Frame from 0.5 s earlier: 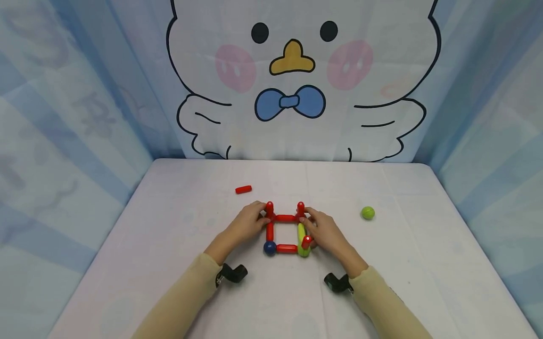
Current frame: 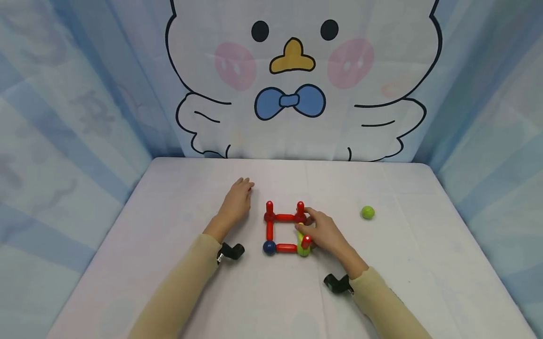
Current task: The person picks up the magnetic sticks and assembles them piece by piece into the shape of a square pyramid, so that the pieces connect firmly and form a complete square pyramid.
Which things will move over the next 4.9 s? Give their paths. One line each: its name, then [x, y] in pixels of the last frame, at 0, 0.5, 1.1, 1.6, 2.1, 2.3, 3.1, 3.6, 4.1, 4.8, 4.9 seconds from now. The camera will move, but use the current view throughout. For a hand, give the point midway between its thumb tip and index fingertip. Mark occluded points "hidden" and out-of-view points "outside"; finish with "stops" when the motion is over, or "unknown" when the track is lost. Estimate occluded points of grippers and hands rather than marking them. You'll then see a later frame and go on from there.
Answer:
short red magnetic stick: [244, 197] [245, 204] [257, 232] [270, 236] [270, 239] [269, 239] [279, 233] stops
left hand: [253, 190] [247, 206] [263, 228] [274, 235] [272, 240] [272, 240] [281, 235] [284, 234] [282, 226] [275, 208] [277, 209]
right hand: [300, 217] [300, 218] [301, 217] [301, 217] [308, 219] [312, 234] [300, 238] [298, 236] [302, 227] [301, 208] [299, 210]

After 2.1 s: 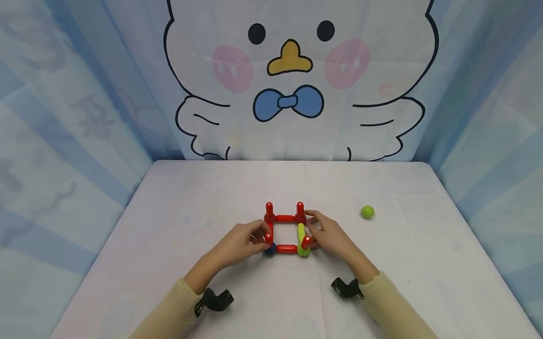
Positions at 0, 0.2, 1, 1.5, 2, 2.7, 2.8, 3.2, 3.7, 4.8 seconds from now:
short red magnetic stick: [269, 239] [268, 240] [278, 233] stops
green magnetic ball: [367, 212] [367, 212] [367, 212] [367, 212] [367, 212] [367, 212] [367, 212] [367, 212] [367, 212] [344, 214]
left hand: [272, 240] [272, 240] [280, 235] [283, 234] [281, 226] [274, 209] [276, 210] [281, 218] [281, 219] [278, 232]
right hand: [307, 220] [311, 234] [300, 238] [298, 236] [302, 227] [300, 209] [299, 210] [296, 216] [297, 219] [342, 212]

